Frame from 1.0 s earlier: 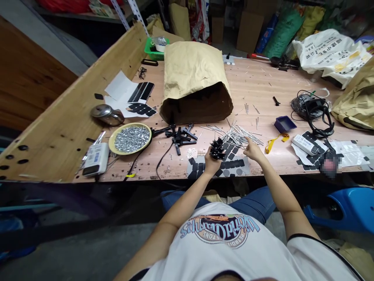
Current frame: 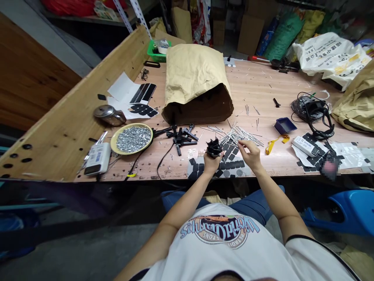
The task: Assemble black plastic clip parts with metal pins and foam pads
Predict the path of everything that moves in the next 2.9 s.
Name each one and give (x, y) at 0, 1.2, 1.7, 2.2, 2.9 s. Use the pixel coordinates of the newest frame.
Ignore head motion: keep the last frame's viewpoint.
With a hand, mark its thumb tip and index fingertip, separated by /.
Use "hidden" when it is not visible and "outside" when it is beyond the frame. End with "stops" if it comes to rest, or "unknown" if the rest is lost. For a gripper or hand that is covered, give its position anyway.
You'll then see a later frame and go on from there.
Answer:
bunch of black plastic clips: (214, 148) (222, 155) (224, 155) stops
thin metal pin: (236, 140) (230, 160) (225, 160) hidden hidden
left hand: (223, 151)/(220, 149) (224, 158)/(220, 157) (226, 159)/(224, 155) stops
right hand: (238, 144)/(234, 142) (237, 162)/(232, 161) (227, 164)/(221, 166) stops

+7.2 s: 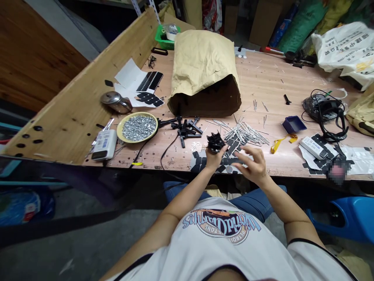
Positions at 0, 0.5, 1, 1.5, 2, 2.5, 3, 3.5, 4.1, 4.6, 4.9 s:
black clip with metal pin: hidden hidden hidden (238, 149) (220, 157) (222, 161) (223, 165) (224, 165) (223, 167) (243, 167) (238, 167)
right hand: (234, 162)/(232, 155) (248, 144)/(244, 141) (246, 145)/(245, 147) (240, 150)/(235, 146) (221, 158)/(221, 159) (223, 163)/(224, 166) (223, 165)/(223, 171) (223, 164)/(224, 170) (223, 168)/(222, 170) (241, 170)/(237, 167) (239, 170)/(235, 168)

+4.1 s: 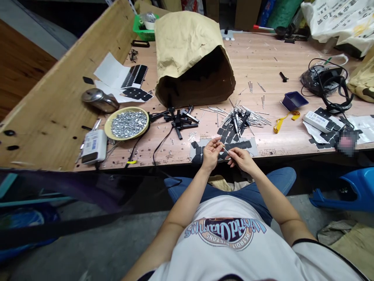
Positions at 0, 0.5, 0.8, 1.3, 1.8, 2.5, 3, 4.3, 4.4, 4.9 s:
black clip with metal pin: (227, 152) (247, 152) (243, 152) (233, 157) (240, 156) hidden hidden hidden hidden hidden
left hand: (223, 146)/(220, 139) (226, 147)/(222, 140) (219, 143)/(217, 139) (217, 141)/(216, 138) (215, 141)/(215, 139) (187, 133)/(188, 133) (195, 131)/(199, 130) (217, 139)/(215, 141) stops
right hand: (227, 153)/(226, 156) (246, 155)/(242, 152) (244, 155)/(239, 154) (242, 155)/(238, 155) (242, 158)/(238, 157) (244, 128)/(241, 131) (243, 127)/(240, 131) (222, 145)/(223, 148) stops

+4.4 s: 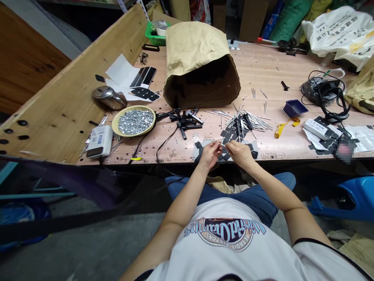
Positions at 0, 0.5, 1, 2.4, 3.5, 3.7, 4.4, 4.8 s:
black clip with metal pin: (224, 146) (223, 146) (224, 147) (246, 154) (229, 165) (231, 163) (228, 160) (229, 157)
left hand: (221, 140)/(219, 143) (220, 139)/(220, 143) (222, 141)/(220, 144) (218, 139)/(223, 143) (213, 140)/(216, 141) (219, 144)/(220, 146) (225, 150)/(226, 152) (228, 152)/(227, 154)
right hand: (226, 147)/(226, 150) (223, 146)/(224, 148) (224, 149)/(225, 152) (246, 156)/(242, 154) (234, 168)/(229, 166) (232, 167)/(227, 163) (227, 163)/(227, 159) (229, 159)/(228, 163)

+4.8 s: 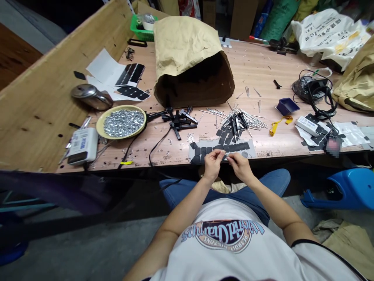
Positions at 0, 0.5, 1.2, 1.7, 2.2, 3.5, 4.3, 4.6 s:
black clip with metal pin: (226, 157) (228, 165) hidden hidden hidden hidden hidden hidden
black clip with metal pin: hidden hidden (231, 137) (219, 145) (221, 146) (246, 151) (234, 153) (228, 157)
left hand: (225, 152)/(224, 154) (227, 157)/(225, 157) (198, 131)/(199, 132) (214, 141)/(207, 137) (216, 143)/(208, 136) (218, 145)/(214, 139) (223, 146)/(224, 145) (229, 151)/(227, 154)
right hand: (226, 158)/(225, 162) (247, 130)/(248, 134) (234, 139)/(227, 138) (220, 147)/(221, 149) (220, 148)/(222, 152) (241, 155)/(237, 153) (234, 157)/(228, 153) (232, 160)/(225, 156)

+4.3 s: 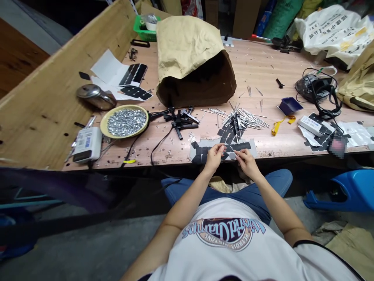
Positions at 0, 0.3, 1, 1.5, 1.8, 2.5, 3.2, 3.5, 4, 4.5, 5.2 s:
black clip with metal pin: (235, 152) (228, 157) hidden hidden hidden hidden hidden hidden hidden hidden hidden
black clip with metal pin: hidden hidden hidden (222, 140) (218, 143) (219, 146) (234, 151) (233, 156) (241, 155) (229, 157) (230, 166)
left hand: (224, 145)/(224, 145) (229, 151)/(228, 153) (198, 139)/(199, 138) (208, 135)/(205, 136) (213, 137)/(212, 139) (216, 140)/(216, 142) (224, 145)/(222, 144) (222, 145)/(222, 143) (218, 144)/(219, 144) (226, 150)/(224, 152) (229, 159)/(229, 158)
right hand: (234, 157)/(229, 153) (232, 160)/(225, 156) (242, 130)/(238, 135) (223, 142)/(221, 142) (219, 144)/(219, 147) (218, 146)/(221, 150) (239, 157)/(233, 151) (243, 158)/(238, 154) (240, 159)/(235, 157) (233, 164)/(228, 159) (240, 137)/(231, 137)

